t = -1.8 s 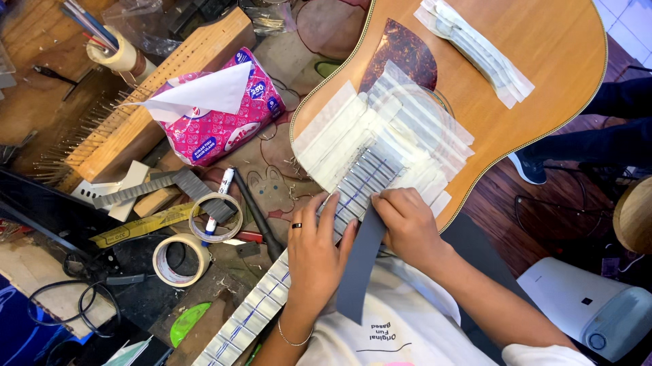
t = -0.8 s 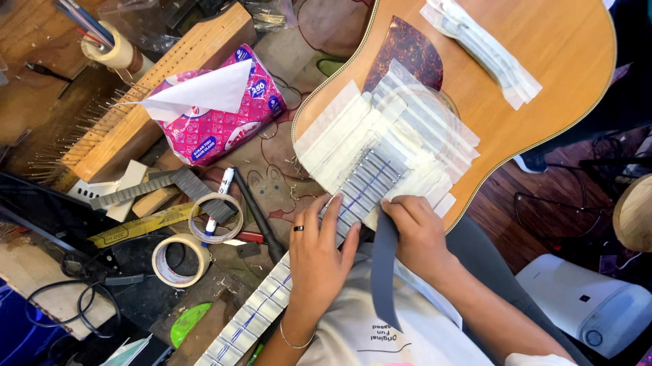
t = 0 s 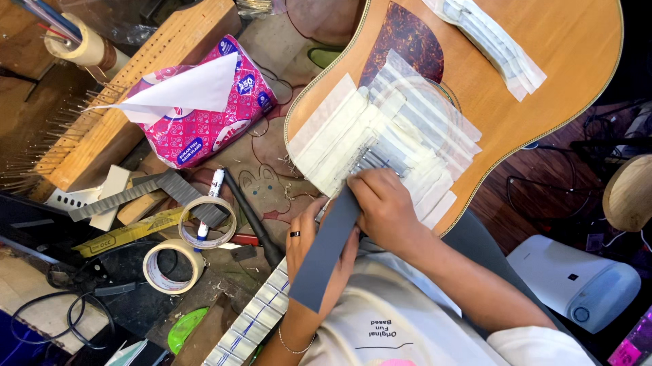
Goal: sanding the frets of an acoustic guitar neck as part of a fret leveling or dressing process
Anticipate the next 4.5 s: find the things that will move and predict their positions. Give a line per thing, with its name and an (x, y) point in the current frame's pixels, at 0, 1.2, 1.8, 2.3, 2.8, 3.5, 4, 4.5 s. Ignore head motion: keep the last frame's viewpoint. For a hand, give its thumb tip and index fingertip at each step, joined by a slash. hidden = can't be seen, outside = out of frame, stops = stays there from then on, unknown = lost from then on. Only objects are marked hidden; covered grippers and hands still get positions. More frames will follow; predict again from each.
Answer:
grey sandpaper strip with yellow backing: (326, 244) (378, 270) (357, 260) (343, 263) (343, 262) (320, 233) (310, 229) (309, 226)
right hand: (359, 186)/(351, 181) (383, 213)/(383, 205) (382, 207)/(374, 206) (385, 209)/(370, 208) (385, 204)/(372, 204) (361, 190)/(351, 187) (358, 188)/(348, 185) (359, 184)/(349, 179)

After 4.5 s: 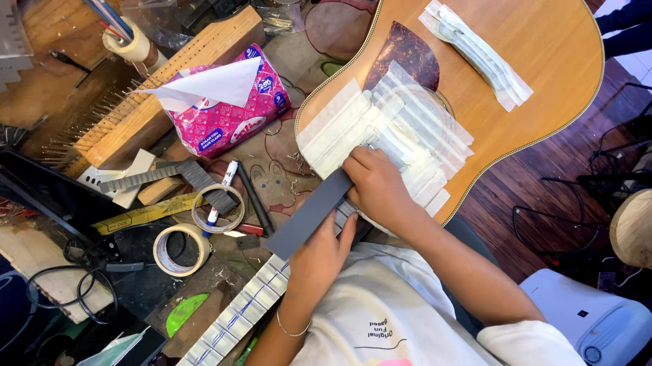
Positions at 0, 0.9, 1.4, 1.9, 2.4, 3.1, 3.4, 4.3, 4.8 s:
grey sandpaper strip with yellow backing: (310, 213) (375, 247) (382, 234) (429, 236) (359, 219) (417, 242) (343, 193) (401, 230) (383, 220)
right hand: (358, 178)/(349, 172) (380, 200)/(377, 200) (380, 203)/(377, 200) (375, 203)/(376, 193) (363, 187)/(357, 180) (372, 205)/(374, 202) (349, 185)/(352, 179) (375, 204)/(376, 201) (367, 199)/(370, 195)

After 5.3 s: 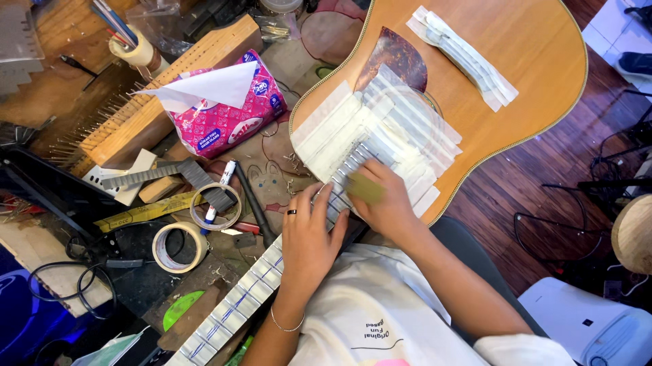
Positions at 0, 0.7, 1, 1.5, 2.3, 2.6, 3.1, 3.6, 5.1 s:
grey sandpaper strip with yellow backing: (364, 187) (421, 222) (336, 194) (404, 228) (394, 222) (406, 240) (423, 256) (426, 276) (408, 229)
left hand: (345, 211)/(330, 185) (344, 209)/(329, 183) (343, 211)/(329, 199) (344, 209)/(329, 181) (347, 233)/(338, 215) (350, 238)/(344, 214) (362, 244)/(352, 226) (357, 242)/(349, 226) (337, 234)/(326, 212)
right hand: (352, 190)/(354, 185) (366, 197)/(368, 192) (344, 179)/(344, 174) (376, 196)/(379, 196) (348, 250)/(354, 209) (350, 250)/(351, 224) (355, 248)/(360, 229) (353, 248)/(354, 229) (345, 223)/(347, 231)

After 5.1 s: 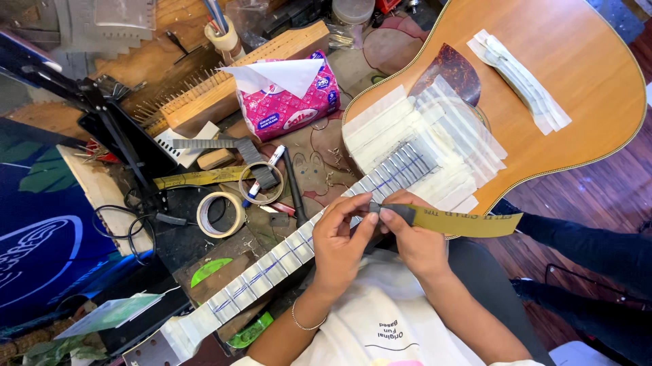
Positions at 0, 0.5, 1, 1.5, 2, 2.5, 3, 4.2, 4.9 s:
grey sandpaper strip with yellow backing: (445, 221) (416, 199) (397, 214) (441, 207) (441, 196) (429, 188) (441, 187) (433, 239) (385, 240)
left hand: (376, 214)/(368, 193) (355, 213)/(363, 206) (344, 224)/(347, 216) (369, 233)/(365, 219) (362, 224)/(359, 212) (369, 226)/(358, 201) (369, 223)/(359, 203) (385, 207)/(363, 171) (383, 198)/(362, 169)
right hand: (383, 208)/(384, 217) (373, 206)/(376, 205) (374, 238)/(354, 208) (367, 223)/(366, 217) (365, 212)/(367, 214) (365, 217)/(367, 208) (370, 210)/(371, 211) (395, 197)/(400, 193) (390, 196)/(397, 189)

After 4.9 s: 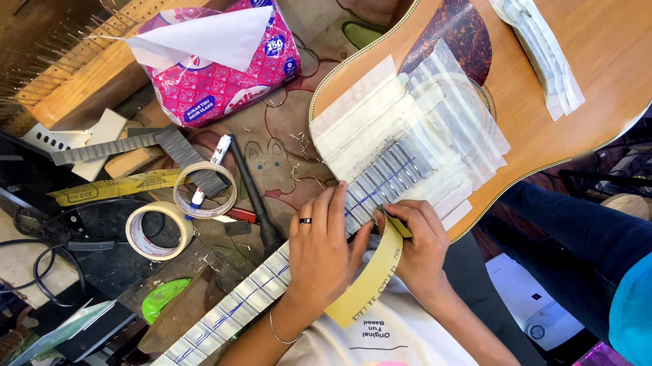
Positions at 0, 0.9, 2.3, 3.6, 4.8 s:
grey sandpaper strip with yellow backing: (374, 274) (371, 272) (364, 266) (352, 259) (320, 222)
right hand: (378, 215)/(386, 207) (375, 210)/(383, 204) (376, 213)/(380, 206) (378, 209)/(378, 207) (362, 187)/(361, 185)

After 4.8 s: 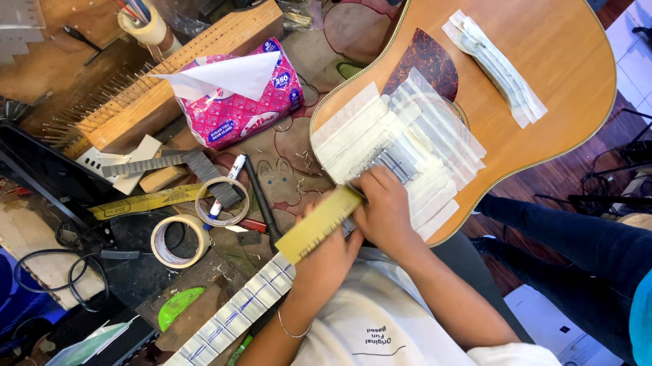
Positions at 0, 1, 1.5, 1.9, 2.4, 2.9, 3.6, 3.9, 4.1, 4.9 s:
grey sandpaper strip with yellow backing: (321, 222) (363, 259) (368, 261) (348, 242) (340, 240) (363, 258) (362, 254) (365, 259) (325, 218) (345, 241)
left hand: (364, 228)/(340, 195) (365, 223)/(339, 188) (364, 223)/(338, 188) (349, 219)/(337, 190) (359, 227)/(338, 189) (364, 224)/(337, 189) (361, 221)/(337, 187) (364, 222)/(337, 187) (361, 223)/(340, 189) (360, 225)/(339, 188)
right hand: (357, 190)/(355, 187) (372, 214)/(377, 212) (370, 214)/(378, 212) (364, 208)/(367, 197) (363, 204)/(366, 197) (371, 217)/(376, 210) (369, 215)/(375, 206) (373, 220)/(378, 211) (359, 189)/(356, 183) (364, 203)/(367, 198)

